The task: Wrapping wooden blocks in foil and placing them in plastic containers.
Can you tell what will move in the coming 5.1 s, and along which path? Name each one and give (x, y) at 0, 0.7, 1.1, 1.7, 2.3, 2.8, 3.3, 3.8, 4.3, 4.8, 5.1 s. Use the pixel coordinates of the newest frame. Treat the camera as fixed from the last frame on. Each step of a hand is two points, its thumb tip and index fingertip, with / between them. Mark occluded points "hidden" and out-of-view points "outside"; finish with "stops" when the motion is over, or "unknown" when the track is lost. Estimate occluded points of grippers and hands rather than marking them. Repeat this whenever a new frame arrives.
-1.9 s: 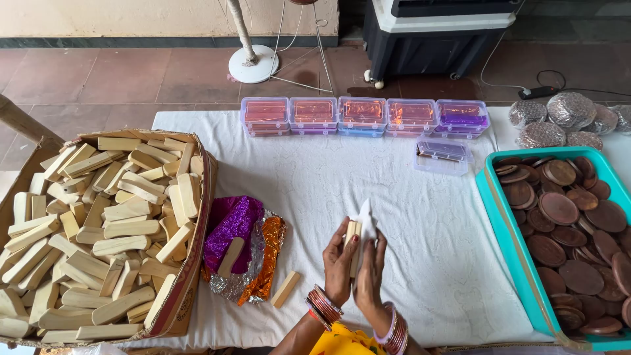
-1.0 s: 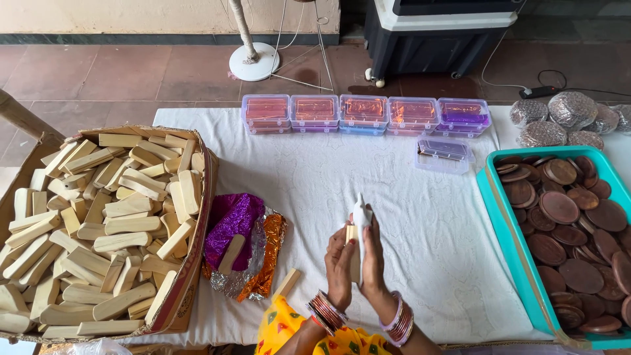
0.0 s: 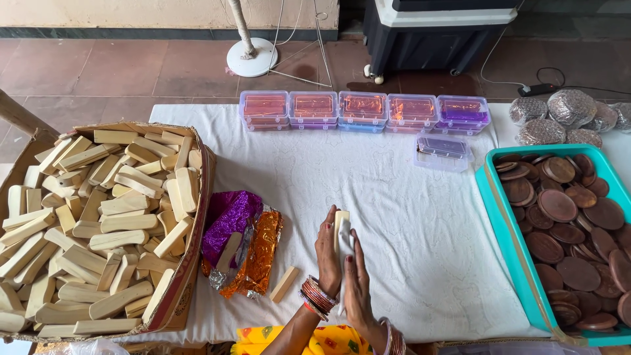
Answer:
white cloth: (345, 248) (364, 228) (344, 257) (343, 259) (341, 252) (358, 226) (362, 212) (370, 214) (362, 224) (345, 252) (364, 213)
pale wooden block: (340, 233) (354, 244) (337, 232) (336, 233) (337, 230) (352, 240) (360, 254) (362, 257) (349, 243) (335, 240) (357, 265)
left hand: (328, 226)/(332, 206) (354, 239)/(356, 219) (336, 229)/(334, 210) (333, 232)/(331, 212) (332, 230)/(334, 214) (350, 236)/(352, 219) (358, 246)/(360, 230) (372, 258)/(361, 236) (359, 244)/(351, 222) (329, 231)/(331, 216) (351, 251)/(358, 240)
right hand: (352, 259)/(356, 234) (371, 235)/(372, 213) (353, 258)/(351, 237) (352, 262)/(349, 239) (351, 265)/(349, 242) (366, 239)/(367, 218) (376, 217)/(373, 203) (383, 221)/(380, 204) (366, 243)/(367, 222) (350, 263)/(349, 240) (378, 219)/(372, 202)

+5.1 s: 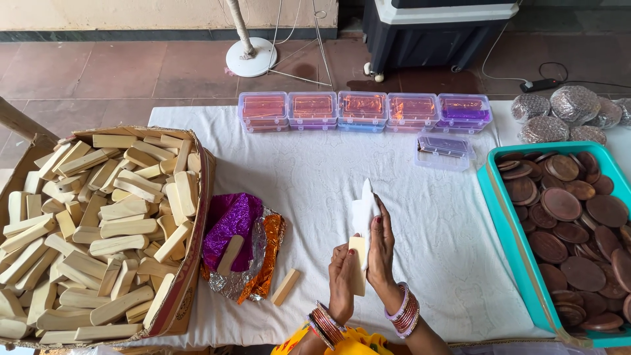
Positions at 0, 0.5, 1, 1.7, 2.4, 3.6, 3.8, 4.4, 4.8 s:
white cloth: (364, 212) (364, 213) (357, 223) (360, 216) (354, 218) (362, 211) (342, 246) (342, 246) (367, 209)
pale wooden block: (357, 264) (359, 263) (350, 255) (356, 257) (351, 254) (354, 251) (334, 224) (334, 220) (357, 241)
left hand: (351, 251)/(358, 239) (354, 251)/(356, 233) (345, 246)/(348, 229) (349, 247)/(354, 230) (345, 244)/(350, 228) (353, 246)/(352, 224) (332, 228)/(327, 207) (332, 223)/(326, 202) (351, 243)/(352, 222)
right hand: (378, 218)/(372, 201) (377, 223)/(373, 203) (365, 237)/(365, 212) (368, 225)/(367, 202) (363, 228)/(363, 210) (373, 222)/(374, 201) (348, 264)/(351, 235) (346, 258)/(350, 230) (371, 225)/(376, 202)

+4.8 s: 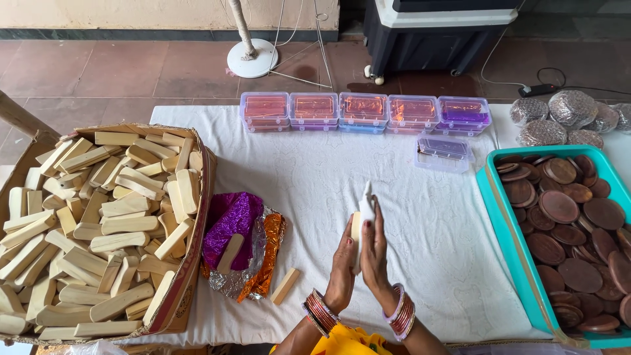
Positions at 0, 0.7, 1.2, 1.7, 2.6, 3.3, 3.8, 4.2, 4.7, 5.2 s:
white cloth: (367, 208) (371, 214) (374, 209) (371, 210) (361, 208) (367, 210) (369, 204) (344, 251) (339, 244) (346, 220)
pale wooden block: (356, 240) (362, 246) (367, 250) (361, 249) (355, 253) (355, 250) (364, 252) (336, 230) (331, 222) (335, 224)
left hand: (350, 241)/(352, 221) (357, 250)/(360, 228) (365, 253)/(366, 232) (368, 254)/(364, 235) (352, 252)/(348, 227) (339, 254)/(355, 224) (368, 255)/(359, 227) (335, 235)/(332, 217) (326, 228)/(326, 217) (339, 237)/(339, 219)
right hand: (370, 224)/(376, 201) (375, 228)/(375, 209) (379, 217)/(384, 197) (379, 218)/(383, 197) (370, 221)/(373, 196) (370, 227)/(380, 203) (378, 213)/(383, 192) (350, 260)/(351, 232) (347, 260)/(349, 229) (356, 236)/(358, 210)

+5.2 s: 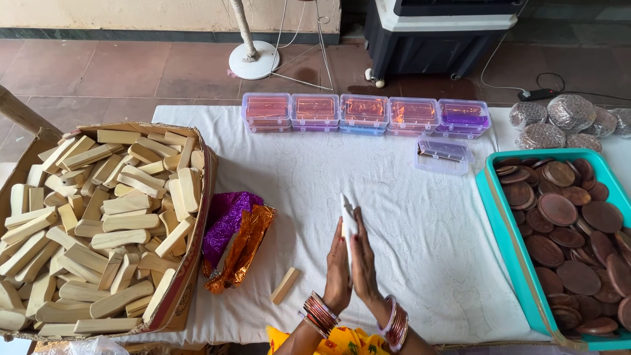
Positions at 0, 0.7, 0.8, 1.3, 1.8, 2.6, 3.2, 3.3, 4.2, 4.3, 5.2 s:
white cloth: (348, 221) (349, 236) (346, 245) (351, 228) (357, 213) (332, 235) (339, 238) (360, 216) (355, 213) (344, 247) (364, 216)
pale wooden block: (337, 226) (342, 230) (338, 223) (344, 230) (351, 247) (342, 224) (339, 221) (351, 251) (348, 252) (333, 237) (359, 255)
left hand: (342, 238)/(342, 220) (337, 230)/(336, 212) (336, 228)/(333, 209) (339, 230)/(338, 213) (345, 233)/(349, 217) (324, 230)/(337, 223) (327, 227)/(341, 216) (344, 238)/(356, 226) (347, 246)/(346, 227) (332, 233)/(331, 216) (356, 249)/(354, 227)
right hand: (359, 237)/(361, 212) (358, 249)/(358, 230) (354, 257)/(353, 233) (359, 248)/(361, 227) (363, 232)/(367, 209) (342, 262)/(337, 240) (350, 259)/(346, 238) (363, 238)/(361, 218) (368, 226)/(363, 212) (354, 252)/(352, 233) (373, 235)/(370, 216)

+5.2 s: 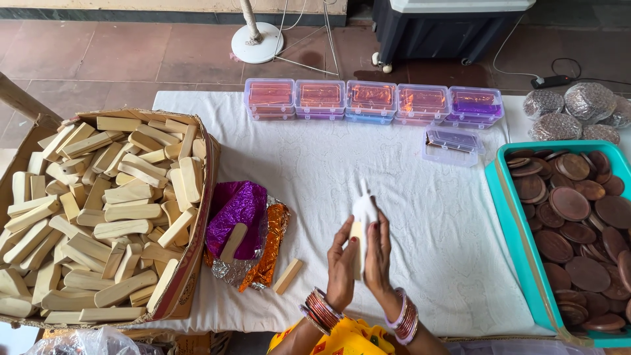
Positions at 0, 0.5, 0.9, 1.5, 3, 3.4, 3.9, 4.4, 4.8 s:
white cloth: (364, 209) (349, 231) (341, 236) (351, 229) (347, 238) (347, 227) (367, 205) (368, 209) (345, 249)
pale wooden block: (358, 248) (341, 230) (333, 221) (343, 221) hidden hidden (361, 251) (359, 254) (343, 219)
left hand: (355, 242)/(353, 220) (341, 234)/(341, 214) (334, 225)/(332, 208) (341, 227)/(341, 208) (337, 228)/(342, 206) (331, 227)/(339, 208) (354, 241)/(362, 223) (349, 241)/(362, 225) (337, 230)/(338, 211)
right hand: (373, 229)/(369, 209) (358, 245)/(354, 222) (353, 248)/(351, 227) (357, 247)/(360, 226) (347, 258)/(354, 232) (352, 248)/(358, 224) (373, 220)/(378, 199) (373, 225)/(377, 204) (351, 264)/(354, 239)

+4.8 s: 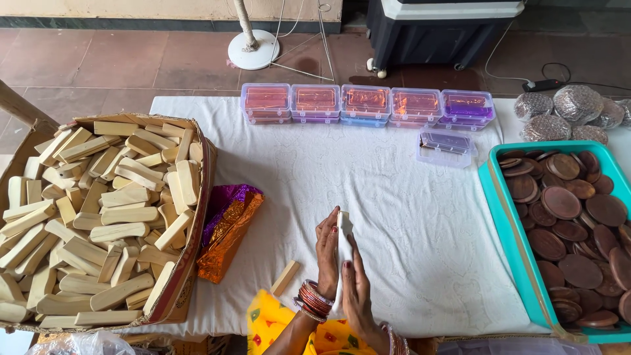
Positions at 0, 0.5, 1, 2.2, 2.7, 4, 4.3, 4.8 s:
white cloth: (344, 248) (341, 244) (354, 213) (359, 220) (375, 250) (345, 207) (325, 233) (320, 240)
pale wooden block: (342, 219) (339, 216) (343, 238) (342, 252) (302, 240) stops
pale wooden block: (286, 278) (286, 278) (286, 278) (286, 278) hidden (346, 249) (332, 222) (327, 223)
left hand: (336, 230)/(337, 211) (328, 221)/(333, 203) (338, 227)/(344, 213) (335, 239)/(348, 242) (297, 242)/(292, 229) (340, 232)/(341, 214) (318, 225)/(328, 213) (311, 223)/(324, 210)
right hand: (349, 264)/(353, 239) (348, 257)/(350, 234) (361, 224)/(363, 206) (372, 212)/(366, 204) (387, 241)/(381, 237) (352, 229)/(353, 211) (334, 257)/(332, 234) (329, 260)/(327, 236)

